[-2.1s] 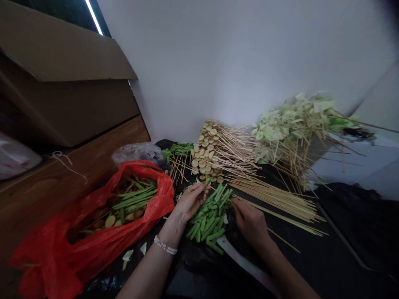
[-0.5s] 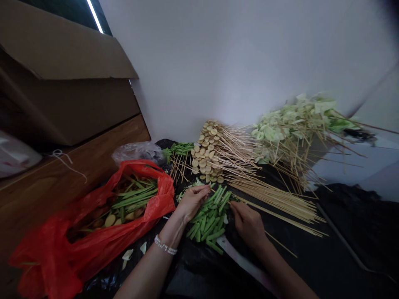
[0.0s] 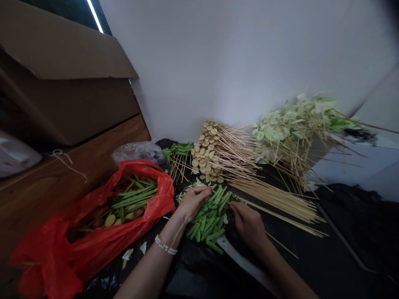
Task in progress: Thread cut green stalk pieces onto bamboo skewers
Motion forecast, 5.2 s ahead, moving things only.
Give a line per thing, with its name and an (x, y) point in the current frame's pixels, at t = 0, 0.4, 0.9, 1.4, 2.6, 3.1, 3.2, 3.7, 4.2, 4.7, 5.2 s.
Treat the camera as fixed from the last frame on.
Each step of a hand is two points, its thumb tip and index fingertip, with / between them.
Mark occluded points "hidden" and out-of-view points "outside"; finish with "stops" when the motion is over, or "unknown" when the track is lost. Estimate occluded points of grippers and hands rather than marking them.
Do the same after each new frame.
bamboo skewer: (252, 222) (250, 222) (250, 222) (249, 217) (242, 212) (226, 199) (214, 189) (182, 170) (176, 159) (177, 165) hidden
cut green stalk piece: (211, 189) (213, 191) (214, 191) (210, 188) (207, 183) (190, 160) (177, 155) (186, 145) (178, 132) hidden hidden
left hand: (213, 191)/(213, 189) (214, 190)/(215, 190) (214, 191)/(215, 193) (212, 187)/(211, 189) (215, 191)/(218, 186) (227, 200)/(231, 198) (218, 191)/(221, 194) (186, 173)/(186, 169) (181, 160)/(177, 154) (208, 188)/(211, 190) (213, 199)/(211, 202)
right hand: (233, 208)/(227, 205) (232, 207)/(226, 203) (231, 207)/(226, 209) (233, 207)/(226, 202) (234, 207)/(227, 197) (231, 207)/(224, 205) (230, 207)/(224, 202) (228, 210)/(223, 202) (228, 210)/(223, 203) (248, 196)/(245, 191) (252, 203)/(251, 206)

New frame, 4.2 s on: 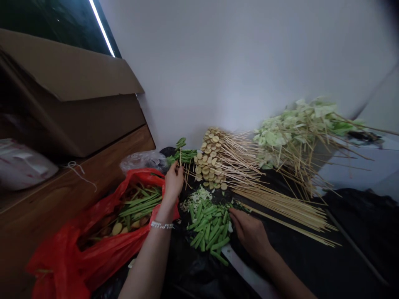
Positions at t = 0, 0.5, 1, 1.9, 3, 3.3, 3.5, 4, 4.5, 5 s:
bamboo skewer: hidden hidden (279, 223) (261, 225) (263, 227) (263, 228) (264, 229) (263, 232) (263, 231) (260, 233)
cut green stalk piece: hidden hidden (214, 209) (208, 200) (211, 197) (211, 196) (212, 196) (212, 196) (214, 198) (216, 199)
left hand: (184, 168)/(180, 162) (212, 196)/(215, 197) (217, 207)/(215, 210) (209, 193)/(207, 195) (210, 195)/(211, 192) (210, 195)/(211, 192) (211, 196)/(212, 193) (214, 198)/(214, 194) (214, 199)/(214, 199) (217, 201)/(216, 202)
right hand: (232, 218)/(227, 211) (252, 204)/(249, 198) (257, 211)/(256, 214) (242, 215)/(232, 206) (242, 217)/(232, 208) (243, 216)/(232, 207) (244, 217)/(232, 207) (241, 218)/(232, 209) (242, 218)/(233, 210) (241, 219)/(232, 213)

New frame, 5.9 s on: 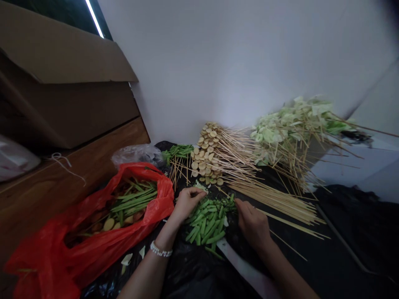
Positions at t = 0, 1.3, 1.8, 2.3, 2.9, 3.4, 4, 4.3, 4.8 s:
bamboo skewer: (261, 223) (256, 225) (256, 225) (256, 225) (256, 226) (257, 226) (256, 227) (252, 226) (250, 226)
cut green stalk piece: (231, 200) (226, 202) stops
cut green stalk piece: (202, 194) (206, 191) (207, 191) (207, 191) (209, 191) (211, 192) (213, 195) (220, 201) (222, 203)
left hand: (207, 194)/(207, 195) (207, 190)/(206, 189) (208, 191)/(207, 189) (208, 192)/(206, 189) (210, 193)/(208, 187) (211, 194)/(210, 193) (213, 197)/(213, 196) (220, 204)/(220, 203) (222, 206)/(222, 204)
right hand: (240, 207)/(234, 201) (235, 211)/(228, 204) (235, 212)/(227, 205) (235, 212)/(228, 204) (234, 212)/(227, 206) (237, 212)/(229, 205) (237, 214)/(228, 205) (233, 214)/(224, 206) (230, 213)/(223, 208)

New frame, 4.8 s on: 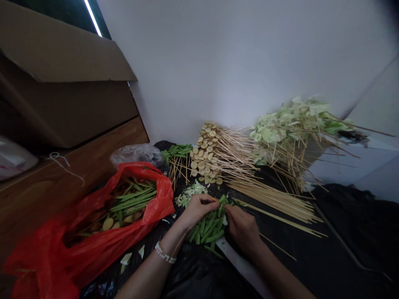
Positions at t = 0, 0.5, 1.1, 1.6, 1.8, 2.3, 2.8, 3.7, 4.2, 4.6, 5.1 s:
cut green stalk piece: (223, 203) (230, 198) (228, 199) (226, 200) (226, 200) (225, 201) (226, 201) (225, 203) (225, 203) (224, 204) (226, 200)
cut green stalk piece: (221, 202) (227, 196) (225, 198) (223, 198) (223, 199) (222, 200) (222, 200) (222, 201) (222, 201) (221, 202) (223, 198)
cut green stalk piece: hidden (207, 203) (205, 189) (208, 190) (207, 190) (207, 190) (208, 190) (212, 195) (214, 197) (217, 200) (219, 198)
left hand: (221, 205)/(221, 203) (211, 205)/(212, 202) (208, 191)/(207, 187) (208, 189)/(209, 188) (208, 190)/(208, 188) (208, 191)/(206, 187) (209, 192)/(208, 187) (213, 197)/(211, 193) (215, 198)/(212, 196) (217, 202)/(215, 200) (213, 195)/(213, 195)
right hand: (229, 212)/(222, 207) (236, 207)/(231, 200) (234, 208)/(228, 201) (235, 210)/(227, 203) (234, 210)/(226, 203) (233, 211)/(226, 205) (233, 211)/(226, 205) (232, 212)/(225, 207) (230, 212)/(224, 208) (230, 213)/(223, 208) (234, 210)/(227, 204)

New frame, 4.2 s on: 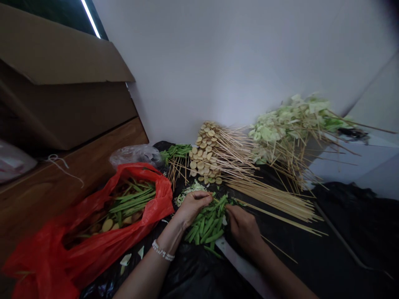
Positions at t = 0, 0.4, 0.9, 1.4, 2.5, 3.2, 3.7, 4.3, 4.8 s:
cut green stalk piece: (213, 197) (216, 200) (218, 198) (223, 194) (219, 197) stops
cut green stalk piece: hidden hidden hidden (195, 204) (205, 187) (205, 189) (207, 191) (210, 194) (213, 196)
left hand: (214, 198)/(211, 196) (216, 202)/(214, 200) (212, 195)/(212, 195) (197, 202)/(193, 203) (205, 192)/(204, 187) (206, 193)/(204, 189) (207, 194)/(206, 192) (210, 199)/(209, 196) (214, 201)/(212, 201)
right hand: (230, 212)/(223, 208) (229, 213)/(222, 208) (233, 209)/(226, 204) (235, 207)/(229, 201) (231, 210)/(226, 204) (231, 211)/(225, 205) stops

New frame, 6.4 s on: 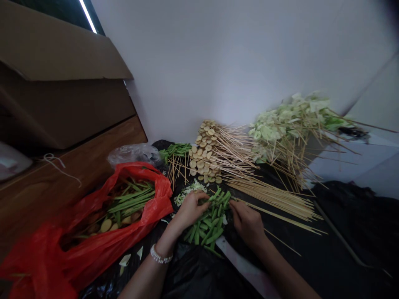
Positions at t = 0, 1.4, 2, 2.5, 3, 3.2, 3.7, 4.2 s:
cut green stalk piece: (206, 202) (207, 188) (204, 187) (207, 188) (208, 190) (209, 191) (211, 193) (212, 194)
left hand: (211, 202)/(213, 202) (207, 192)/(207, 189) (202, 188)/(202, 185) (208, 191)/(207, 189) (209, 194)/(208, 190) (210, 194)/(209, 191) (212, 196)/(211, 193) (213, 198)/(212, 196)

